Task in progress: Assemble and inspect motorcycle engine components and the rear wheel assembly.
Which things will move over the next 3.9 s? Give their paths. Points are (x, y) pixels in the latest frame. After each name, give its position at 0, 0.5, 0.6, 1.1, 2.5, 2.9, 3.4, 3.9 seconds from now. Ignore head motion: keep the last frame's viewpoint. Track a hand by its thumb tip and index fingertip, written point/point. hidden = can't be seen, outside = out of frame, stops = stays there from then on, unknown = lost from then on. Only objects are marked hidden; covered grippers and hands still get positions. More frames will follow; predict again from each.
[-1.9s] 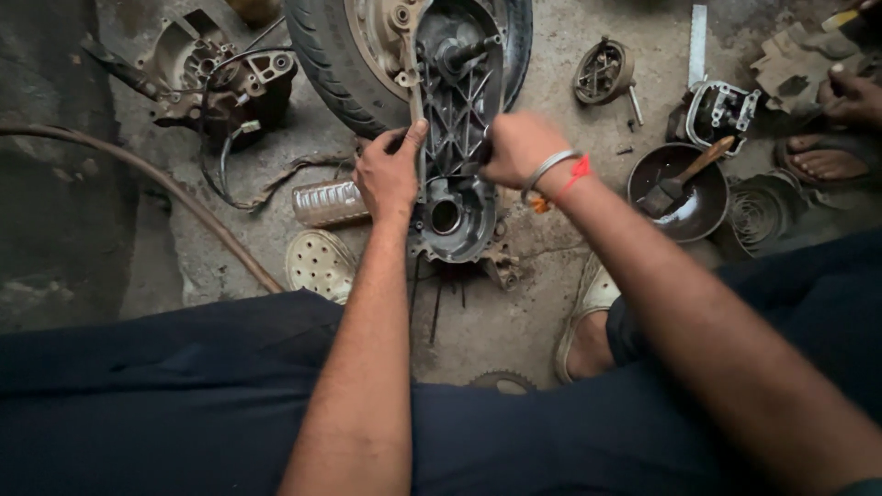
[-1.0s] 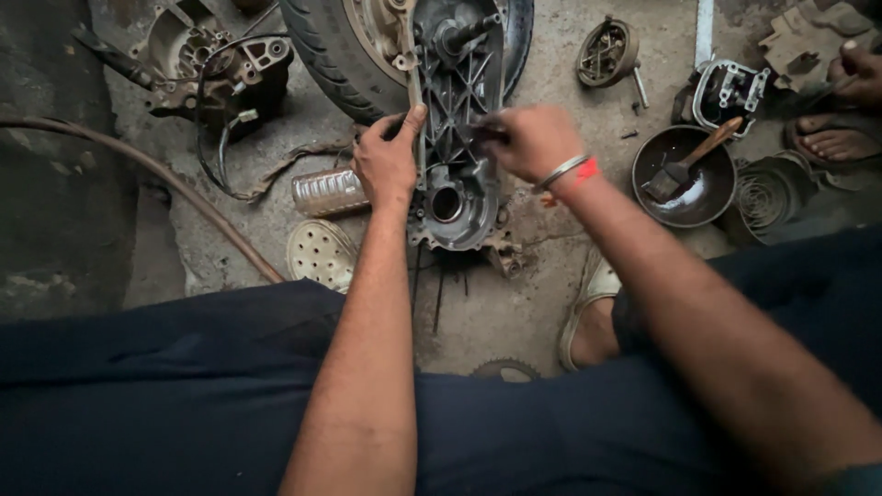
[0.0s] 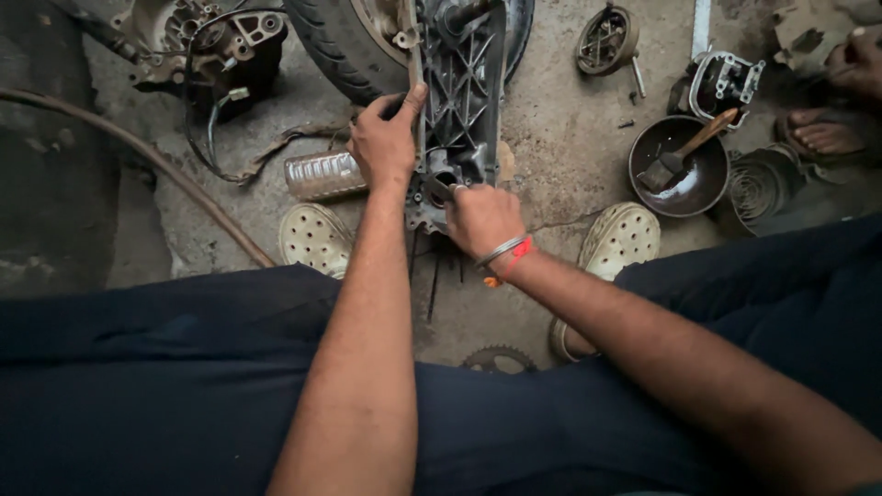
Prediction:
flat metal scraper blade: (441, 189) (453, 211) (454, 210) (456, 202) (439, 190) (437, 190) (465, 164) (457, 167)
right hand: (450, 204)/(463, 205) (470, 223)/(473, 220) (475, 226)/(478, 222) (475, 221)/(485, 216) (452, 199)/(472, 194) (452, 196)/(471, 181) (469, 172)/(491, 162) (465, 175)/(477, 170)

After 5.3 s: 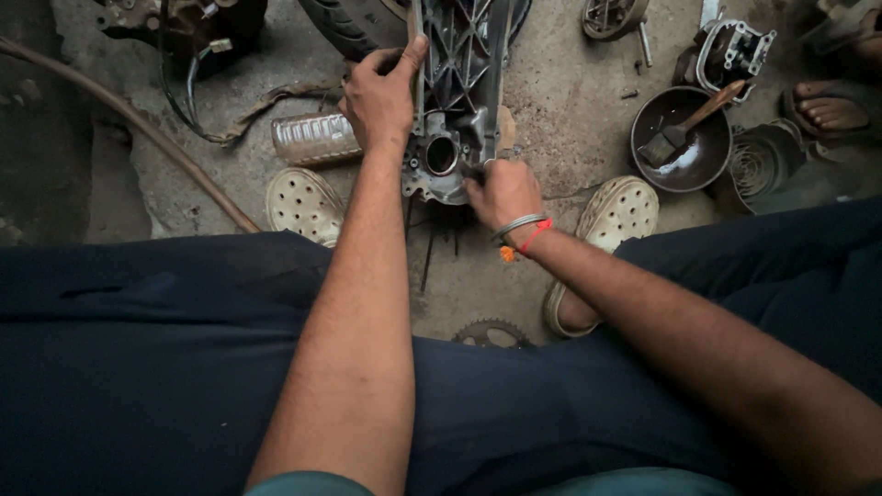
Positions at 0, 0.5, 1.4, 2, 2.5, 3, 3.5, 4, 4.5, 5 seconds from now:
flat metal scraper blade: (470, 171) (482, 154) (482, 126) (491, 140) (498, 147) (490, 148) (486, 149) (487, 155) (480, 148) (468, 175)
right hand: (466, 184)/(482, 180) (487, 169)/(501, 165) (508, 141)/(488, 124) (518, 145)/(501, 130) (516, 164)/(522, 155) (504, 167)/(506, 156) (499, 170)/(505, 163) (502, 176)/(513, 165) (498, 168)/(507, 156) (483, 194)/(483, 185)

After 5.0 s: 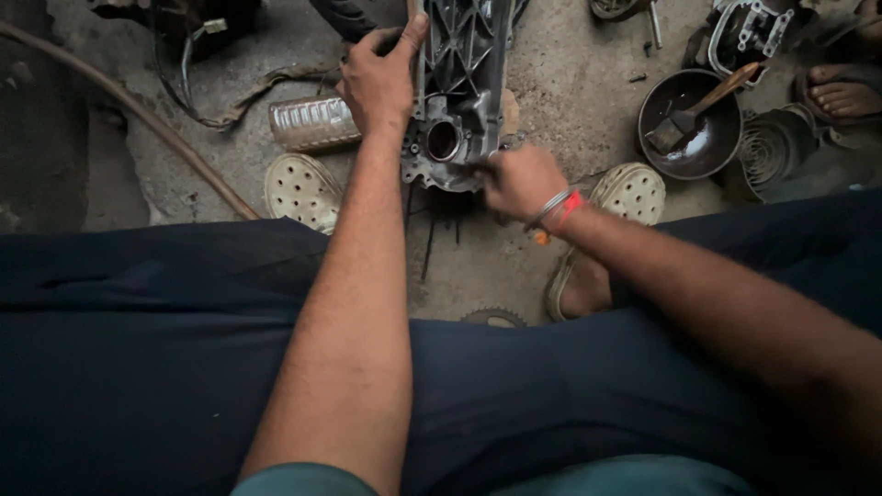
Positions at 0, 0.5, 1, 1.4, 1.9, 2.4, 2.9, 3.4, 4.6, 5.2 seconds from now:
flat metal scraper blade: (470, 167) (472, 167) (469, 174) (478, 158) (457, 162) (452, 118) (443, 129) (444, 130) (440, 136) (437, 142)
right hand: (485, 186)/(485, 177) (493, 182)/(479, 162) (484, 184)/(474, 161) (484, 190)/(499, 172) (473, 187)/(481, 178) (463, 125)/(465, 117) (463, 127)/(463, 119) (462, 134)/(463, 125) (469, 176)/(445, 140) (464, 175)/(445, 146)

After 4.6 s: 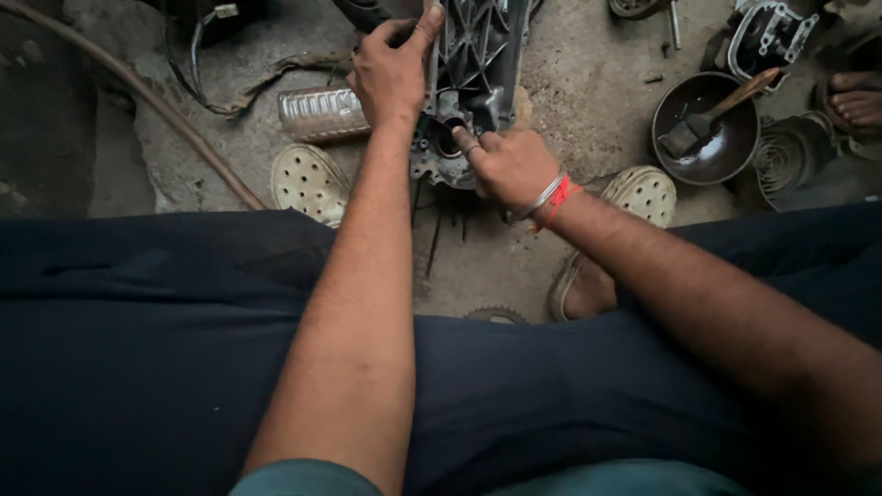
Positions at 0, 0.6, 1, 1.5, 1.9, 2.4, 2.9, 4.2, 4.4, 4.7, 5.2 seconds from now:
flat metal scraper blade: (452, 127) (449, 133) (448, 144) (451, 132) (448, 136) (453, 136) (463, 154) (458, 127) (459, 120) (448, 153) (465, 118)
right hand: (480, 169)/(457, 131) (474, 168)/(457, 137) (478, 175)/(459, 144) (475, 164)/(459, 137) (467, 147)/(476, 146) (475, 162)/(477, 150) (483, 168)/(473, 152) (480, 133)/(476, 117) (466, 137)/(467, 117) (462, 164)/(461, 152) (469, 139)/(476, 129)

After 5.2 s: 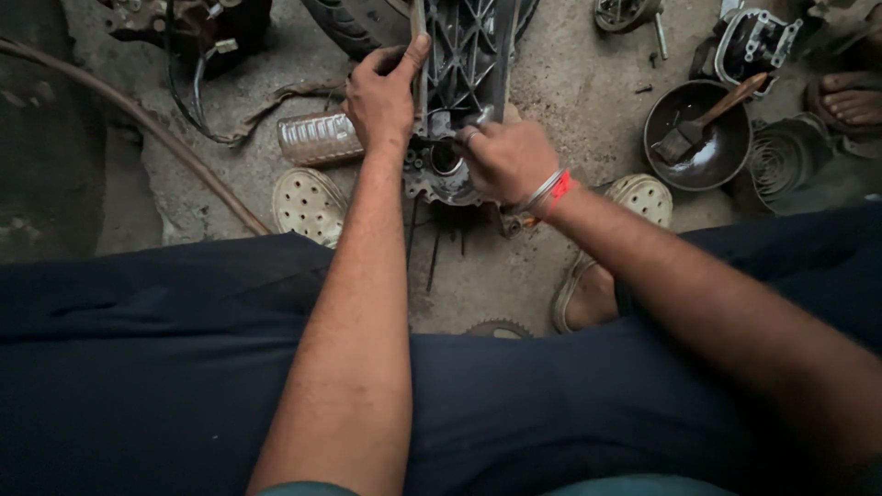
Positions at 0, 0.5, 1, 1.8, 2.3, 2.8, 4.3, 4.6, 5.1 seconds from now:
flat metal scraper blade: (453, 135) (463, 138) (460, 146) (460, 79) hidden hidden (427, 164) (450, 117) (448, 98)
left hand: (424, 38)/(403, 52) (420, 37)/(399, 50) (423, 38)/(402, 51) (423, 39)/(402, 54) (420, 36)/(404, 57) (418, 36)/(403, 57) (422, 51)/(383, 63) (425, 45)/(394, 67) (426, 44)/(397, 69)
right hand: (459, 155)/(465, 144) (467, 159)/(469, 149) (475, 173)/(467, 157) (483, 111)/(483, 97) (465, 88)/(465, 81) (457, 140)/(462, 136) (445, 173)/(446, 175) (467, 133)/(480, 122) (461, 119)/(465, 115)

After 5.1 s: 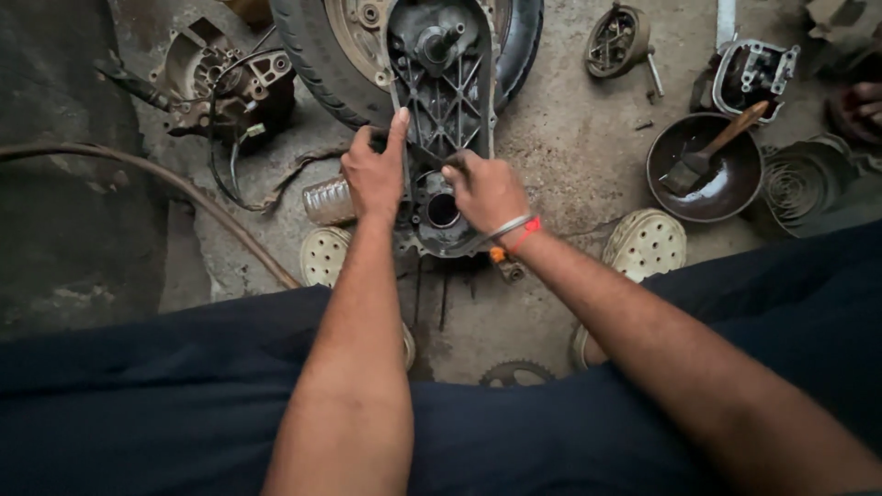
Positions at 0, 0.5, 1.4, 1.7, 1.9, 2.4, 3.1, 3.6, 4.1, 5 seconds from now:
flat metal scraper blade: (431, 157) (437, 169) (457, 168) (461, 145) (450, 175) (460, 87) (460, 90) (438, 91) (575, 54) (603, 51)
left hand: (403, 113)/(383, 135) (402, 113)/(380, 133) (401, 111)/(384, 137) (403, 111)/(380, 132) (401, 112)/(372, 127) (399, 111)/(380, 131) (399, 112)/(381, 133) (398, 110)/(379, 131) (380, 108)/(381, 132) (371, 101)/(378, 126)
right hand: (445, 175)/(451, 170) (452, 192)/(460, 186) (463, 178)/(472, 176) (473, 168)/(475, 158) (468, 194)/(453, 168) (473, 107)/(475, 102) (477, 93)/(482, 84) (465, 92)/(466, 89) (591, 63)/(592, 60) (614, 63)/(618, 63)

